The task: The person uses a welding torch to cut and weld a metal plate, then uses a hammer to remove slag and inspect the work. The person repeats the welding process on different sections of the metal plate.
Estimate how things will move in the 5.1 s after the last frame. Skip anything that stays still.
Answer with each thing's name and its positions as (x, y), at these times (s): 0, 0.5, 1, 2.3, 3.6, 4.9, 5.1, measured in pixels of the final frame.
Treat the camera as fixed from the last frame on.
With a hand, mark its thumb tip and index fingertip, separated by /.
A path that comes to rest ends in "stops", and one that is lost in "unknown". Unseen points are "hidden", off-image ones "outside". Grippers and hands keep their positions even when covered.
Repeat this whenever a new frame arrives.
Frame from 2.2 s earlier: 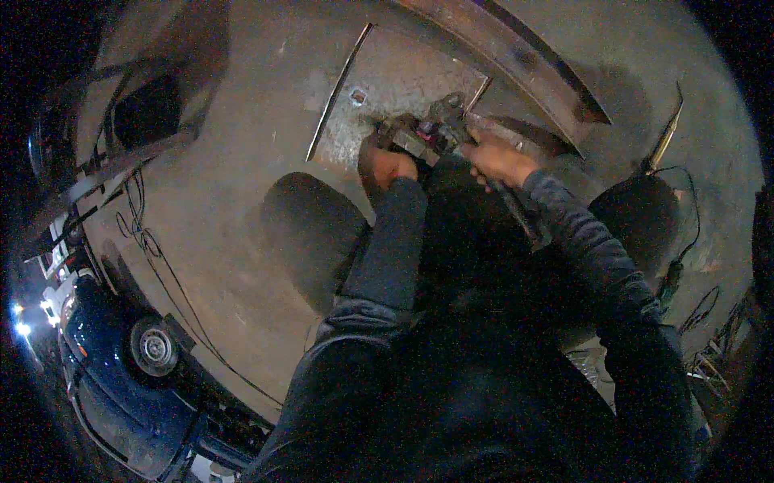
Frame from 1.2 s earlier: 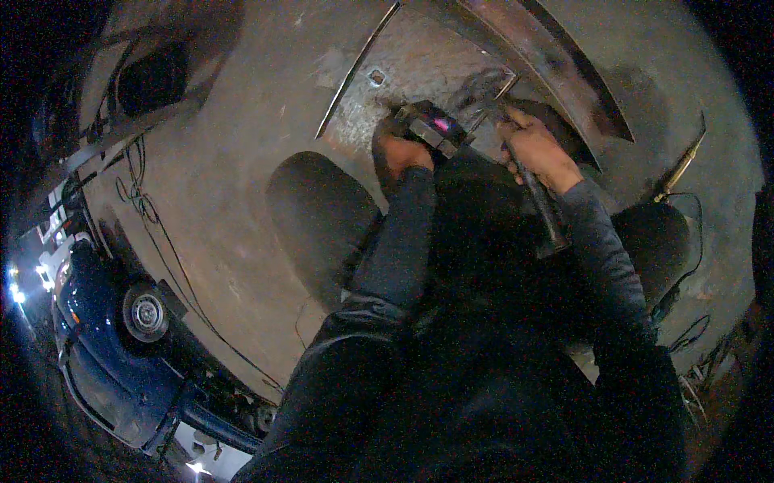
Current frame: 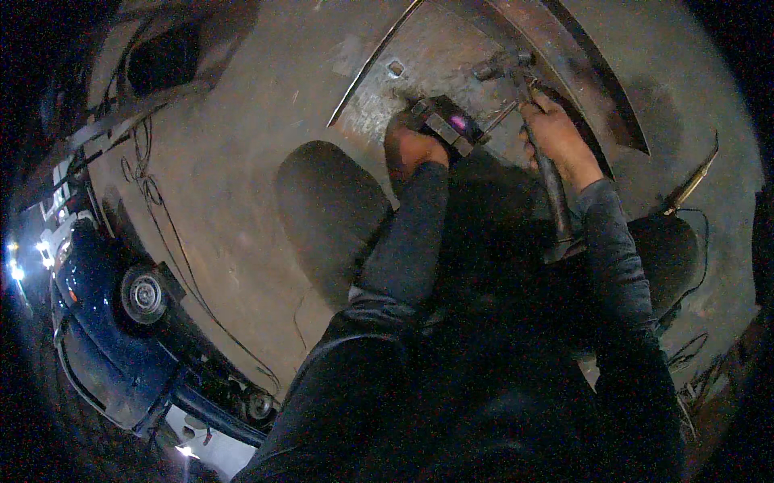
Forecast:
ball-peen hammer: (532, 118) (516, 148) (509, 152) (520, 154) (496, 142) (453, 116) (482, 87)
metal bracket with curved loop handle: (446, 127) (442, 129) (444, 128) (444, 130) (402, 99) (392, 82) (397, 80)
left hand: (419, 123)/(407, 119) (414, 116)/(406, 116) (416, 116)/(412, 110) (417, 124)/(412, 119) (389, 109)/(377, 109) (370, 93)/(359, 87) (371, 89)/(360, 81)
right hand: (516, 117)/(512, 105) (507, 123)/(499, 119) (502, 125)/(498, 118) (509, 129)/(500, 121) (478, 136)/(479, 131) (446, 92)/(449, 81) (454, 80)/(458, 71)

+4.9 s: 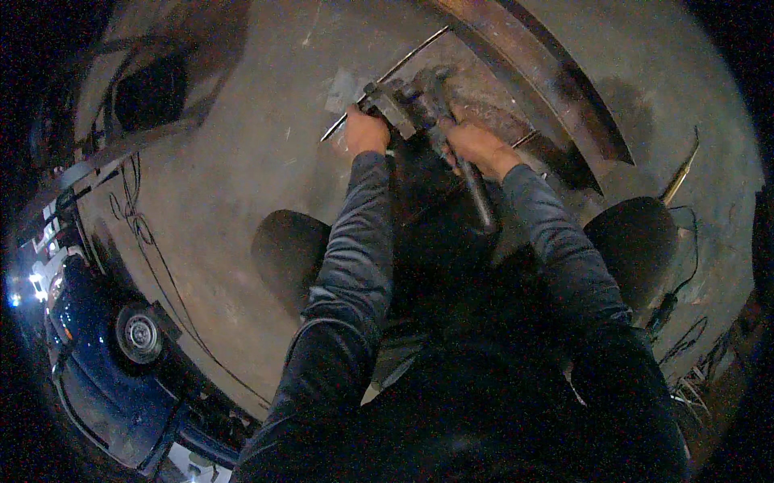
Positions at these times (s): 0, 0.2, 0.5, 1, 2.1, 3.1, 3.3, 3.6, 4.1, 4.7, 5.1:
ball-peen hammer: (453, 139) (478, 108) (470, 110) (476, 120) (542, 185) (504, 221) (514, 213) stops
metal bracket with curved loop handle: (394, 110) (400, 106) (394, 106) (400, 105) (374, 80) (286, 181) stops
left hand: (368, 121)/(356, 115) (368, 117)/(356, 109) (367, 115)/(358, 111) (371, 113)/(362, 106) (360, 88)/(353, 89) (314, 208)/(308, 200) (355, 209)/(350, 190) (362, 212)/(361, 193) (331, 219)/(320, 204) (338, 228)/(331, 213) (402, 212)/(402, 198)
right hand: (448, 117)/(447, 105) (453, 105)/(454, 94) (443, 110)/(442, 105) (455, 109)/(454, 115) (542, 174)/(540, 164) (484, 251)/(488, 245) (532, 235)/(539, 222) (662, 385)/(677, 360) (676, 381)/(683, 360) (667, 374)/(670, 355) (666, 368)/(668, 351)

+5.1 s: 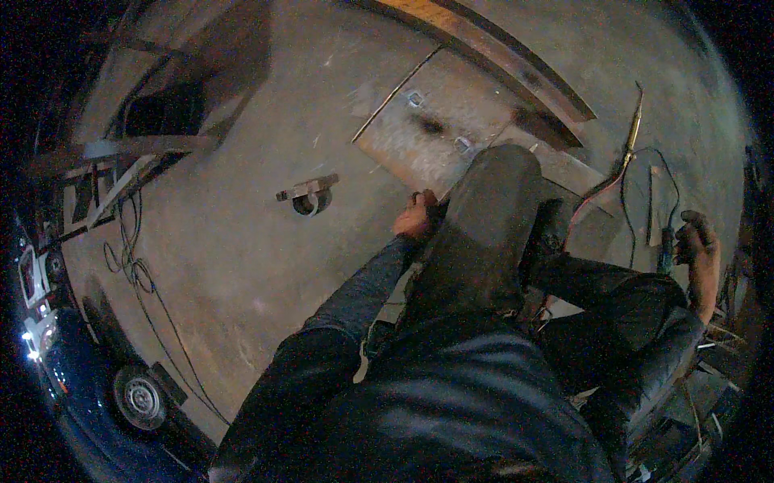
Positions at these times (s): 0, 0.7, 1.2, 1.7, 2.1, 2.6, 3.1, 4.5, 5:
steel tread plate with two square holes: (437, 121) (433, 122) (464, 64) (433, 25) (453, 23) (495, 42) (520, 14) (499, 55) (499, 55)
left hand: (423, 210)/(420, 199) (423, 206)/(419, 201) (385, 93)/(376, 107) outside outside (502, 7)/outside outside (424, 161)/(418, 152) (410, 172)/(404, 163)
right hand: (688, 223)/(682, 215) (684, 224)/(678, 213) (691, 218)/(685, 208) (692, 205)/(686, 190) (691, 206)/(685, 191) (687, 205)/(680, 186) (688, 203)/(681, 183) (652, 284)/(645, 275) (600, 280)/(598, 276)

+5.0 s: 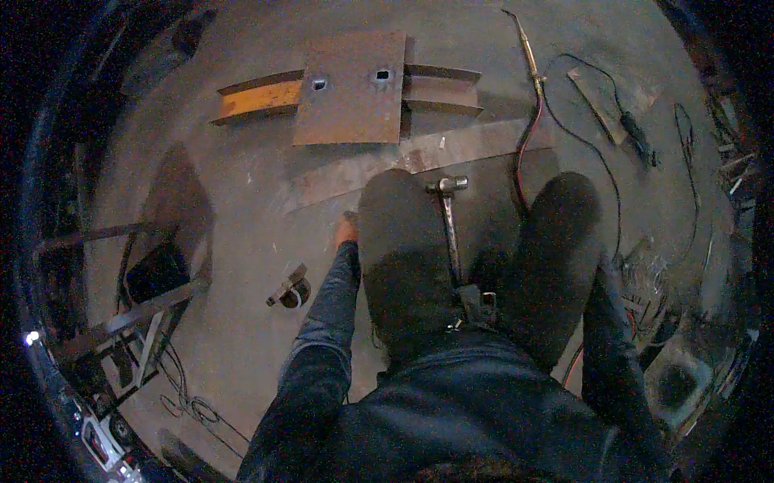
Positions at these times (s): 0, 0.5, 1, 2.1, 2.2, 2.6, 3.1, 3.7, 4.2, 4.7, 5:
brass gas torch with hoses: (531, 63) (531, 63) (528, 44) outside outside hidden hidden hidden hidden hidden hidden
small green lighter: hidden hidden hidden (475, 90) (474, 86) (504, 85) (530, 89) (559, 95) outside outside outside
left hand: (358, 226)/(350, 220) (267, 246)/(265, 251) (380, 55)/(362, 51) (483, 95)/(466, 90) (487, 92)/(469, 86) (524, 86)/(507, 65) (603, 125)/(599, 91) (564, 104)/(549, 78) outside outside outside
right hand: (581, 218)/(578, 214) (527, 176)/(529, 171) (527, 99)/(532, 97) (594, 69)/(587, 63) (601, 70)/(592, 61) (585, 66)/(569, 59) (605, 106)/(590, 97) (591, 101)/(588, 85) (598, 113)/(595, 93) (603, 122)/(591, 96) (603, 124)/(591, 95)

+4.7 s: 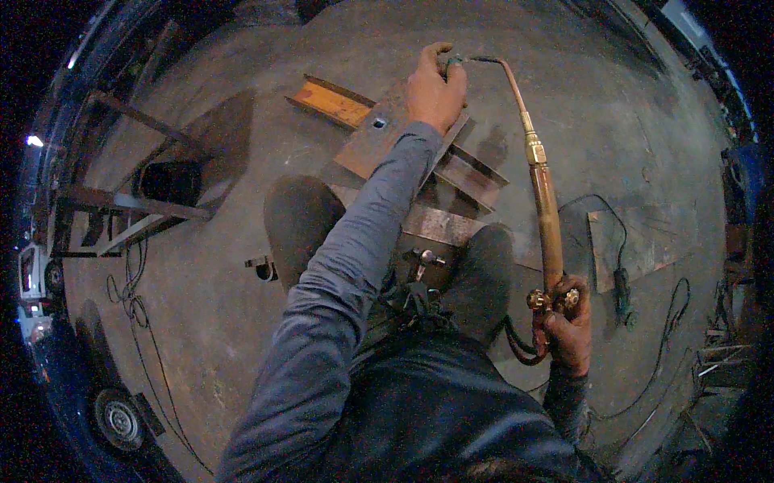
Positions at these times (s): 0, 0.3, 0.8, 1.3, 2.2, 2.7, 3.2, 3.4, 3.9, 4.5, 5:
brass gas torch with hoses: (544, 205) (546, 210) (546, 214) (567, 193) (540, 213) (529, 209) (551, 212) (551, 213) (544, 213) (545, 212) (491, 208)
small green lighter: (449, 65) (444, 77) (449, 69) (505, 245) hidden hidden hidden hidden hidden hidden hidden
left hand: (454, 66)/(446, 53) (443, 72)/(446, 62) (456, 69)/(452, 64) (512, 252)/(517, 238) (526, 282)/(525, 279) (523, 287)/(523, 277) (539, 303)/(539, 285) (542, 301)/(543, 283) (541, 303)/(545, 288) (547, 257)/(542, 264) (483, 182)/(491, 204)
right hand: (545, 319)/(559, 287) (545, 320)/(561, 285) (551, 325)/(562, 289) (573, 296)/(577, 271) (546, 286)/(544, 270) (540, 289)/(537, 277) (566, 292)/(561, 281) (569, 292)/(565, 282) (563, 295)/(560, 282) (569, 291)/(575, 268) (535, 265)/(542, 234)

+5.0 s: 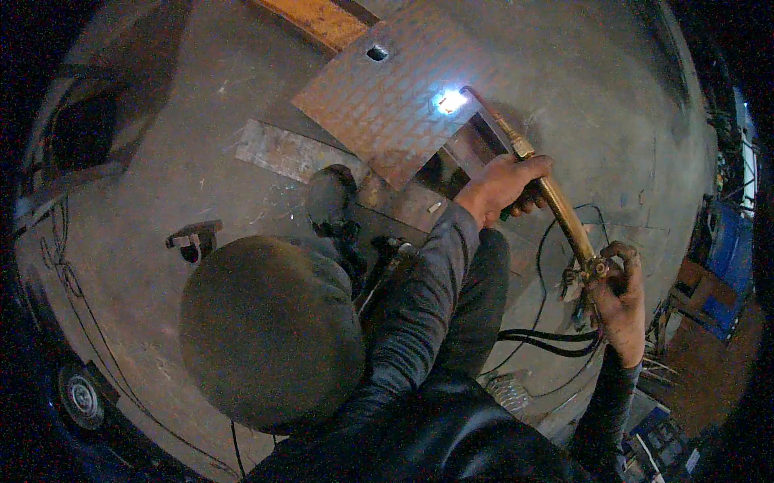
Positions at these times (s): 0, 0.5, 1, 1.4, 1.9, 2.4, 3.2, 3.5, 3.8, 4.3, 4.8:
brass gas torch with hoses: (551, 197) (539, 186) stops
left hand: (549, 161)/(545, 187) (535, 150)/(534, 174) stops
right hand: (592, 282)/(604, 249) (586, 263)/(601, 228) (585, 258)/(598, 225) stops

